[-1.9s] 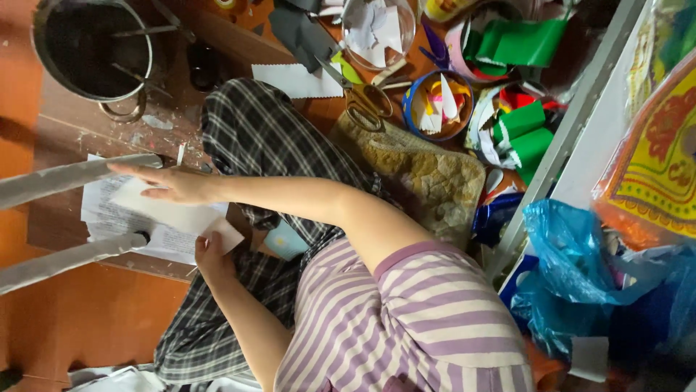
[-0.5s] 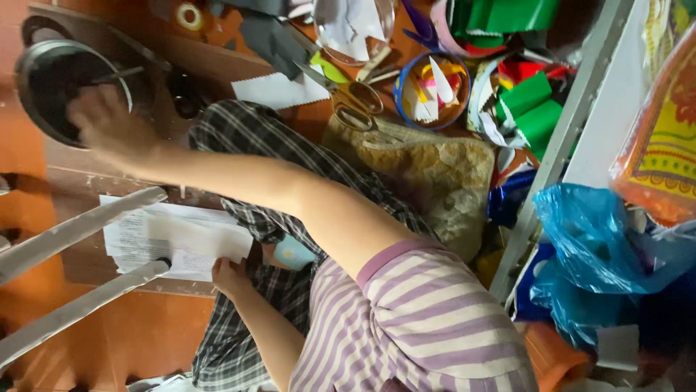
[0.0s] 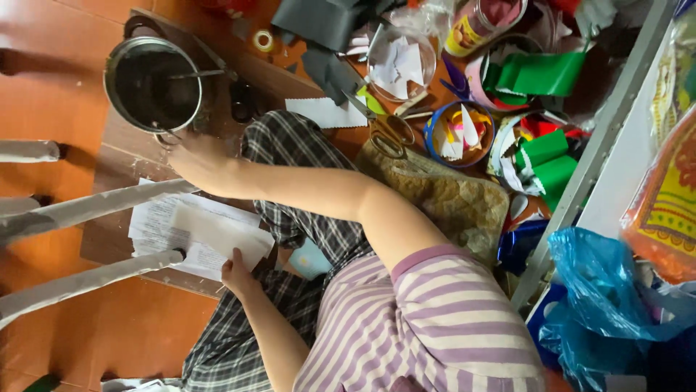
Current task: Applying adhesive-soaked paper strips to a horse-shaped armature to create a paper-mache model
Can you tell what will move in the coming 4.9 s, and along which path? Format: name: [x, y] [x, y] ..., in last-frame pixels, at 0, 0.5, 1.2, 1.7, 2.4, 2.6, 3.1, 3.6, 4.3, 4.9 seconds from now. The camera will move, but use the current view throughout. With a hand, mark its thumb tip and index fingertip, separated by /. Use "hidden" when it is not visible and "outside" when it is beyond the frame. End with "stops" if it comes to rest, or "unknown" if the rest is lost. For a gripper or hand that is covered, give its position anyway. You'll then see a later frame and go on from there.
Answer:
thin glue brush: hidden hidden [187, 249] [180, 253] [248, 271] [191, 258] [173, 244] [156, 234] [168, 136] [168, 136]
white paper strip: [220, 232] [206, 230] [221, 236] [218, 230] [201, 233] [211, 228] [204, 244] [206, 240] [119, 333] hidden
left hand: [240, 244]/[237, 253] [244, 244]/[226, 244] [235, 242]/[227, 243] [241, 240]/[240, 233] [251, 240]/[241, 242] [268, 237]/[246, 238] [224, 255]/[236, 247] [260, 244]/[236, 242] [132, 336]/[147, 316] unknown
right hand: [179, 156]/[191, 168] [198, 136]/[203, 151] [231, 237]/[213, 236] [232, 248]/[209, 242] [280, 276]/[272, 267] [235, 254]/[217, 247] [217, 242]/[202, 237] [192, 241]/[166, 242] [102, 339]/[97, 347] unknown

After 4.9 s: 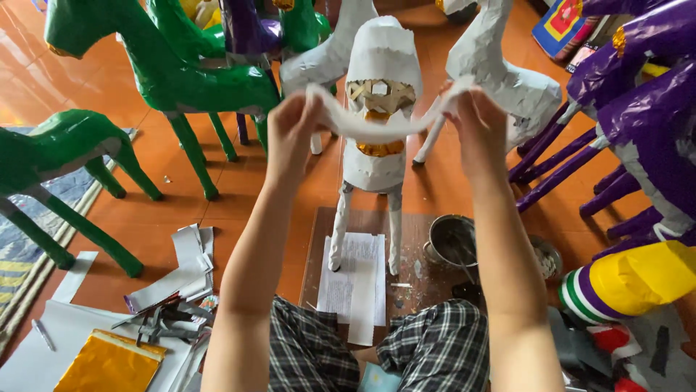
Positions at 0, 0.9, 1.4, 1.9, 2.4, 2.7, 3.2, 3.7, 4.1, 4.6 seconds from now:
white paper strip: [383, 130] [383, 84] [382, 86] [382, 86] [381, 86] [380, 92] hidden hidden hidden hidden
white paper strip with serrated edge: [363, 305] [363, 305] [363, 305] [363, 305] [363, 305] [363, 305] [363, 305] [363, 305] [374, 297] [370, 288]
left hand: [319, 91]/[323, 110] [336, 72]/[346, 87] [343, 72]/[351, 83] [356, 79]/[352, 67] [368, 121]/[357, 97] [372, 122]/[358, 100] [374, 134]/[356, 115] [349, 303]/[347, 295] [361, 301]/[359, 305] [360, 308]/[355, 311]
right hand: [454, 86]/[452, 105] [434, 89]/[424, 103] [426, 89]/[417, 98] [418, 98]/[425, 76] [402, 107]/[422, 80] [400, 114]/[420, 88] [399, 140]/[416, 114] [365, 339]/[367, 316] [369, 329]/[368, 323] [368, 321]/[362, 312]

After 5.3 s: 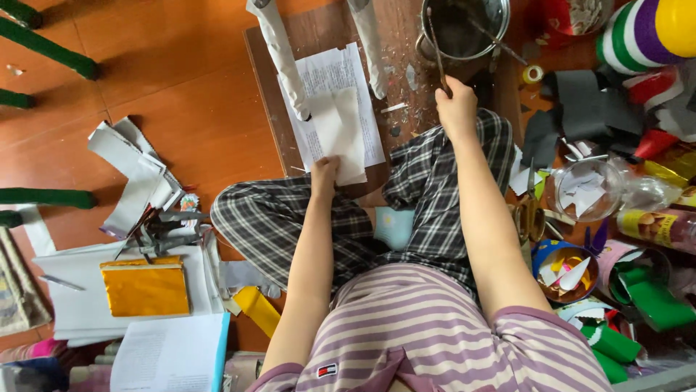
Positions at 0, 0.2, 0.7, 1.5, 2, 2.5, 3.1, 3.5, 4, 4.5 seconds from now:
thin glue brush: [437, 52] [432, 54] [449, 39] [427, 56] [423, 57] [419, 57] [419, 57] [419, 57] [419, 57] [434, 60]
white paper strip: [329, 131] [324, 131] [330, 135] hidden hidden hidden [325, 161] [356, 160] [355, 158] [342, 140]
white paper strip with serrated edge: [348, 136] [347, 137] [348, 143] [336, 146] [330, 142] [347, 143] [358, 136] [467, 95] [555, 131] [541, 127]
left hand: [339, 158]/[339, 160] [337, 161]/[338, 165] [346, 158]/[342, 162] [339, 166]/[328, 150] [327, 162]/[321, 149] [340, 164]/[331, 145] [343, 173]/[332, 159] [353, 178]/[346, 166] [354, 178]/[345, 163] [339, 155]/[328, 137]
right hand: [439, 89]/[442, 77] [436, 82]/[423, 86] [442, 75]/[438, 70] [447, 71]/[443, 58] [414, 78]/[408, 74] [342, 144]/[352, 158] [380, 122]/[379, 117] [506, 100]/[542, 83] [547, 103]/[557, 91] [422, 97]/[418, 106]

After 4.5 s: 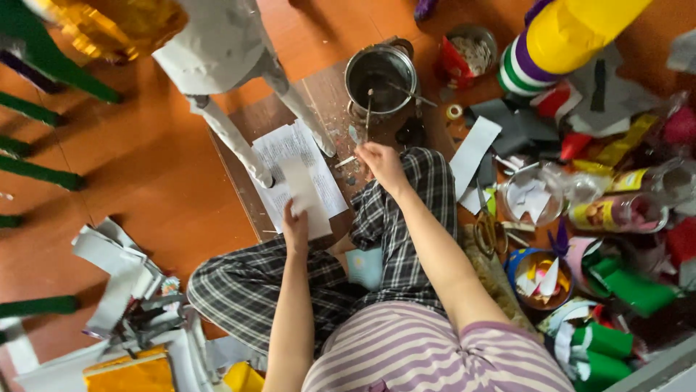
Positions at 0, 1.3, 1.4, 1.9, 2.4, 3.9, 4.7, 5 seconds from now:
thin glue brush: [368, 118] [312, 184] [305, 180] [328, 230] [343, 246] hidden [386, 136] [386, 136]
white paper strip: [304, 198] [313, 194] [308, 192] [312, 186] [307, 192] [306, 194] [228, 198] [144, 91]
left hand: [304, 213]/[292, 198] [317, 207]/[304, 198] [317, 207]/[305, 199] [321, 212]/[325, 211] [309, 215]/[311, 216] [314, 207]/[319, 204] [245, 220]/[277, 168] [51, 142]/[62, 131]
right hand: [357, 149]/[357, 156] [331, 203]/[324, 195] [326, 200]/[316, 190] [355, 251]/[345, 242] [362, 261]/[353, 251] [354, 177]/[350, 157] [258, 182]/[246, 185] [243, 67]/[246, 44]

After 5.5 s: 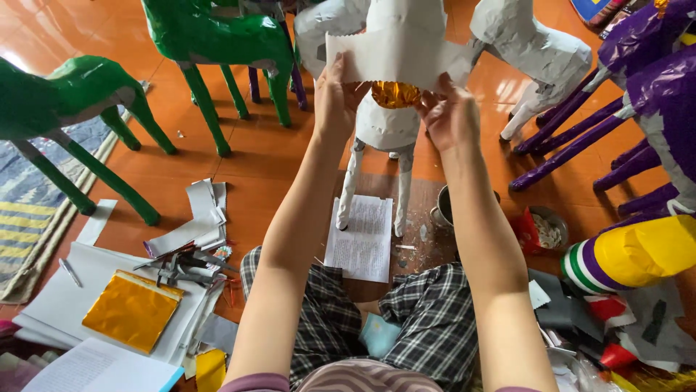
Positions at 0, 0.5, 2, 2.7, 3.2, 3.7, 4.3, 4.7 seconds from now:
white paper-mache horse with gold muzzle: [391, 93] [391, 93] [398, 79] [397, 73] [399, 88] [398, 108] [395, 113] [384, 110]
white paper strip: [398, 60] [396, 60] [400, 62] [399, 62] [403, 69] [403, 80] [400, 79] hidden
left hand: [340, 55]/[349, 55] [354, 58]/[342, 51] [359, 33]/[368, 34] [362, 58]/[367, 50] [352, 53]/[384, 44] [377, 111]/[386, 110] [421, 189]/[398, 173] [369, 204]/[367, 180]
right hand: [442, 75]/[444, 82] [428, 81]/[429, 86] [441, 70]/[444, 47] [433, 79]/[417, 57] [454, 57]/[461, 39] [444, 141]/[437, 127] [426, 244]/[420, 239] [414, 237]/[441, 221]

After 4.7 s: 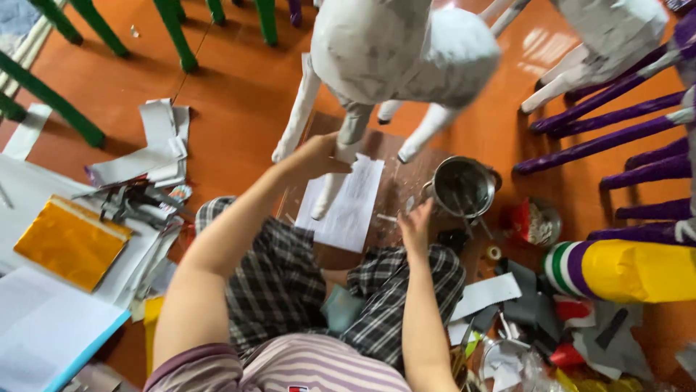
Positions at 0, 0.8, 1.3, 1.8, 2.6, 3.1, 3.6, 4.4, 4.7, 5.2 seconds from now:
white paper-mache horse with gold muzzle: [391, 54] [341, 124] [344, 131] [349, 146] [340, 160] [370, 155] [393, 130] [365, 184] [362, 205] [362, 205]
left hand: [352, 174]/[354, 143] [261, 172]/[248, 150] [257, 170]/[250, 163] [250, 172]/[248, 169] [250, 189]/[246, 170] [265, 179]/[256, 160] [240, 152]/[225, 127] [298, 193]/[302, 178] [328, 239]/[330, 236] [334, 253]/[335, 252]
right hand: [397, 212]/[430, 198] [346, 195]/[366, 179] [372, 210]/[378, 207] [352, 213]/[365, 209] [368, 196]/[377, 178] [373, 214]/[383, 192] [345, 216]/[358, 202] [357, 208]/[346, 212] [366, 240]/[367, 236] [342, 245]/[352, 246]

